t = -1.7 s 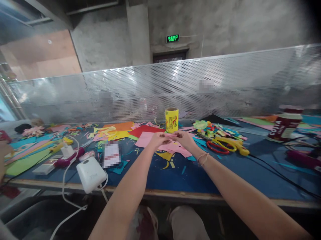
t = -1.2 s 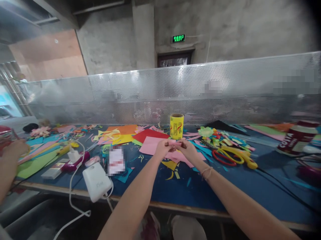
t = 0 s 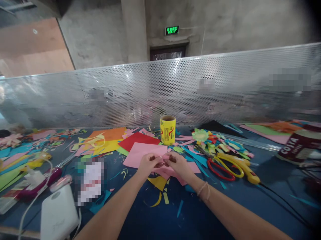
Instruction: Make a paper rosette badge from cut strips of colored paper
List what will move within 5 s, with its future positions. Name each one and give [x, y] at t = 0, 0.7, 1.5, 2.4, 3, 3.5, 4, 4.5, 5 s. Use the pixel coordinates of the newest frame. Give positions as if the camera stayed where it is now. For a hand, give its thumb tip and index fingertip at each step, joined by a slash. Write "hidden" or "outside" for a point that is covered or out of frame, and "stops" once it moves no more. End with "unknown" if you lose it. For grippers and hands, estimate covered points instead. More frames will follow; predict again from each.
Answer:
right hand: [166, 161]/[164, 159] [164, 158]/[165, 162] [164, 158]/[165, 161] [164, 157]/[167, 160] [165, 159]/[166, 157] [165, 158]/[167, 158] [167, 158]/[165, 160] [165, 159]/[170, 164] [167, 157]/[169, 162]

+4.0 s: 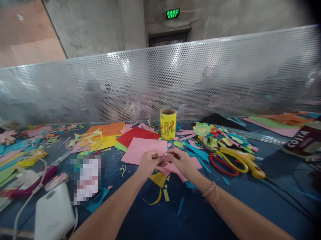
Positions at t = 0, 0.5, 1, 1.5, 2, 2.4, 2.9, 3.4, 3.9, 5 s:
left hand: [168, 156]/[166, 158] [169, 157]/[165, 160] [164, 153]/[162, 158] [162, 154]/[161, 161] [163, 156]/[163, 158] [163, 155]/[162, 158] [166, 156]/[162, 158] [161, 152]/[160, 155] [161, 153]/[160, 154] [168, 157]/[164, 160]
right hand: [167, 154]/[166, 156] [165, 156]/[171, 161] [167, 153]/[170, 158] [165, 155]/[166, 155] [166, 156]/[166, 156] [166, 152]/[167, 155] [167, 152]/[168, 153] [165, 156]/[168, 153] [168, 153]/[169, 147] [168, 150]/[172, 155]

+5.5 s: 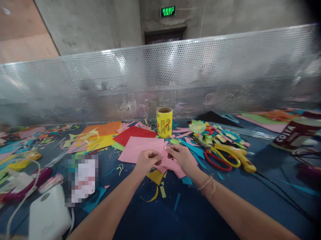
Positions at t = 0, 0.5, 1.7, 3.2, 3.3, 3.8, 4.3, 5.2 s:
left hand: [165, 155]/[160, 158] [160, 152]/[159, 156] [158, 151]/[158, 156] [158, 151]/[157, 152] [157, 151]/[156, 152] [159, 152]/[158, 151] [162, 151]/[161, 155] [161, 155]/[160, 151]
right hand: [165, 146]/[168, 154] [160, 151]/[165, 157] [159, 153]/[164, 158] [162, 154]/[163, 150] [162, 154]/[163, 149] [161, 154]/[163, 150] [159, 157]/[161, 154] [165, 155]/[163, 152]

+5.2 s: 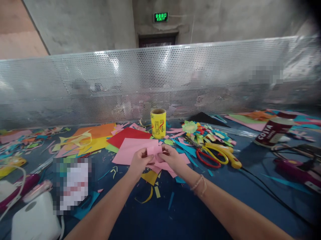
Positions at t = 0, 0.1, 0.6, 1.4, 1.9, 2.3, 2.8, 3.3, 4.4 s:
left hand: [155, 155]/[155, 151] [155, 154]/[155, 151] [155, 153]/[153, 156] [153, 153]/[153, 152] [151, 154]/[153, 151] [156, 154]/[155, 151] [155, 157]/[152, 154] [160, 161]/[156, 156] [154, 152]/[154, 151]
right hand: [159, 155]/[158, 152] [159, 154]/[159, 153] [161, 151]/[156, 149] [160, 157]/[150, 152] [160, 157]/[150, 153] [161, 157]/[151, 153] [162, 158]/[149, 153] [155, 153]/[151, 151] [155, 153]/[156, 153]

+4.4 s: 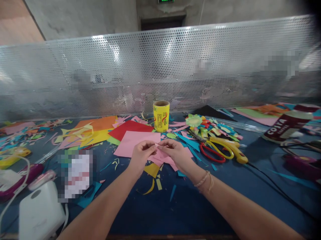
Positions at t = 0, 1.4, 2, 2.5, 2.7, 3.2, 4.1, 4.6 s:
small folded pink paper piece: [157, 147] [156, 147] [160, 148] [161, 149] [162, 149] [163, 150] stops
right hand: [158, 146]/[159, 146] [160, 148]/[160, 143] [162, 141]/[162, 141] [163, 141]/[163, 144] [164, 140]/[164, 144] [165, 140]/[165, 146] [166, 140]/[164, 145] [162, 143]/[164, 149]

